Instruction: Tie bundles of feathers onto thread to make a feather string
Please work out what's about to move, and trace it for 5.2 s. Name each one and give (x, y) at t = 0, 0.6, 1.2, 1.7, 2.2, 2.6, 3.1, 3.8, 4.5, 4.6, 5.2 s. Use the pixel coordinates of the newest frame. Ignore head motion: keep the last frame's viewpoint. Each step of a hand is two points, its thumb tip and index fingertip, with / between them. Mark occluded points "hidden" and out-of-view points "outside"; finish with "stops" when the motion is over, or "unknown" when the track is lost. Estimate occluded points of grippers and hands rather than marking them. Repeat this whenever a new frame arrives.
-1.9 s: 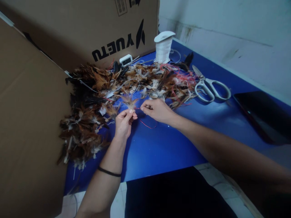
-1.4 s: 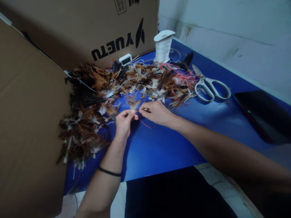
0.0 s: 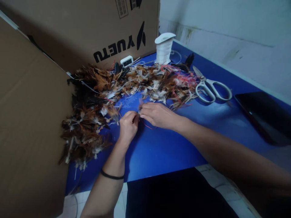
small brown feather bundle with red thread: (140, 110) (146, 112) (140, 106) (141, 105) (141, 106) (140, 108) (138, 110) (139, 110) (142, 115) stops
left hand: (138, 115)/(140, 118) (143, 117)/(143, 120) (137, 112)/(138, 115) (136, 112)/(138, 114) (138, 112)/(137, 112) (136, 112)/(135, 113) (137, 114)/(136, 115) (137, 114)/(135, 115) (144, 116)/(139, 117) (144, 117)/(140, 117) (144, 118)/(143, 119)
right hand: (142, 114)/(142, 118) (143, 115)/(144, 114) (139, 112)/(144, 115) (138, 108)/(148, 111) (139, 109)/(149, 111) (138, 113)/(145, 114) (137, 115)/(145, 115) (139, 115)/(146, 116) (145, 113)/(146, 115) (145, 114)/(146, 115) (145, 116)/(145, 118)

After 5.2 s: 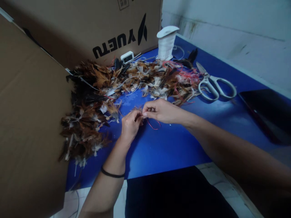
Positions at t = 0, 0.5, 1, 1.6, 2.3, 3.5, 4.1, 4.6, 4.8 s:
small brown feather bundle with red thread: (141, 115) (141, 115) (140, 113) (139, 111) (140, 113) (141, 114) (142, 111) (142, 109) (145, 107)
left hand: (144, 115)/(143, 117) (143, 113)/(140, 114) (142, 113)/(137, 114) (140, 113)/(135, 113) (138, 114)/(137, 115) (139, 111)/(133, 112) (136, 110)/(130, 112) (136, 111)/(137, 110) (137, 111)/(138, 114)
right hand: (145, 114)/(145, 116) (144, 112)/(141, 115) (145, 113)/(144, 115) (145, 111)/(141, 113) (143, 112)/(140, 113) (145, 113)/(145, 114) (148, 113)/(148, 115) (150, 109)/(149, 110) (150, 108)/(149, 109)

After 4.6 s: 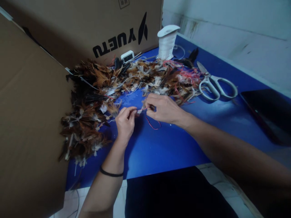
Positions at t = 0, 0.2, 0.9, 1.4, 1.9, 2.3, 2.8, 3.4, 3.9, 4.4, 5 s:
small brown feather bundle with red thread: (143, 108) (145, 107) (140, 112) (140, 114) (141, 115) (142, 118) (142, 113) (142, 113) (140, 113) (143, 115) (141, 113)
left hand: (136, 111)/(137, 109) (137, 111)/(138, 113) (135, 107)/(133, 111) (141, 111)/(135, 111) (143, 113)/(140, 113) (145, 116)/(141, 117) (143, 115)/(140, 116) (141, 113)/(138, 114) (140, 113)/(138, 113) (142, 115)/(141, 116) (141, 112)/(137, 113)
right hand: (150, 109)/(149, 110) (150, 107)/(150, 108) (147, 116)/(148, 116) (146, 115)/(146, 116) (144, 112)/(145, 113) (142, 114)/(141, 115) (145, 111)/(139, 109) (144, 109)/(142, 110) (143, 111)/(141, 113) stops

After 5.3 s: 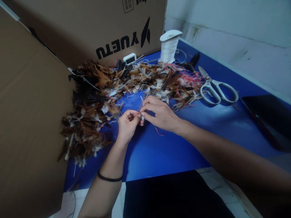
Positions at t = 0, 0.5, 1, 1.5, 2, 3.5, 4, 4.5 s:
small brown feather bundle with red thread: (142, 116) (141, 114) (139, 111) (140, 114) (139, 117) (151, 119) (150, 120) (150, 121)
right hand: (143, 113)/(142, 115) (142, 116)/(140, 118) (142, 119)/(139, 120) (143, 118)/(139, 119) (144, 115)/(141, 117) (144, 116)/(144, 117) stops

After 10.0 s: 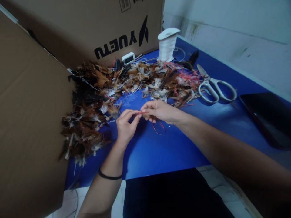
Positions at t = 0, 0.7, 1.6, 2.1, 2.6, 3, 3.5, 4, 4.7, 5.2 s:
small brown feather bundle with red thread: (147, 116) (140, 111) (137, 114) (137, 116) (139, 116) (139, 118) (140, 121) (138, 114) (142, 113) (141, 112)
left hand: (141, 115)/(142, 113) (138, 114)/(137, 113) (132, 110)/(132, 112) (137, 113)/(132, 112) (138, 115)/(132, 114) (139, 116)/(138, 115) (141, 119)/(140, 118) (142, 117)/(140, 119) (139, 114)/(137, 114) (139, 115)/(137, 116)
right hand: (141, 111)/(142, 113) (138, 114)/(139, 113) (139, 111)/(140, 113) (140, 113)/(138, 116) (140, 114)/(139, 116) (141, 113)/(139, 116) (141, 116)/(140, 118) (141, 115)/(140, 118) (144, 110)/(139, 108) (150, 109)/(141, 102)

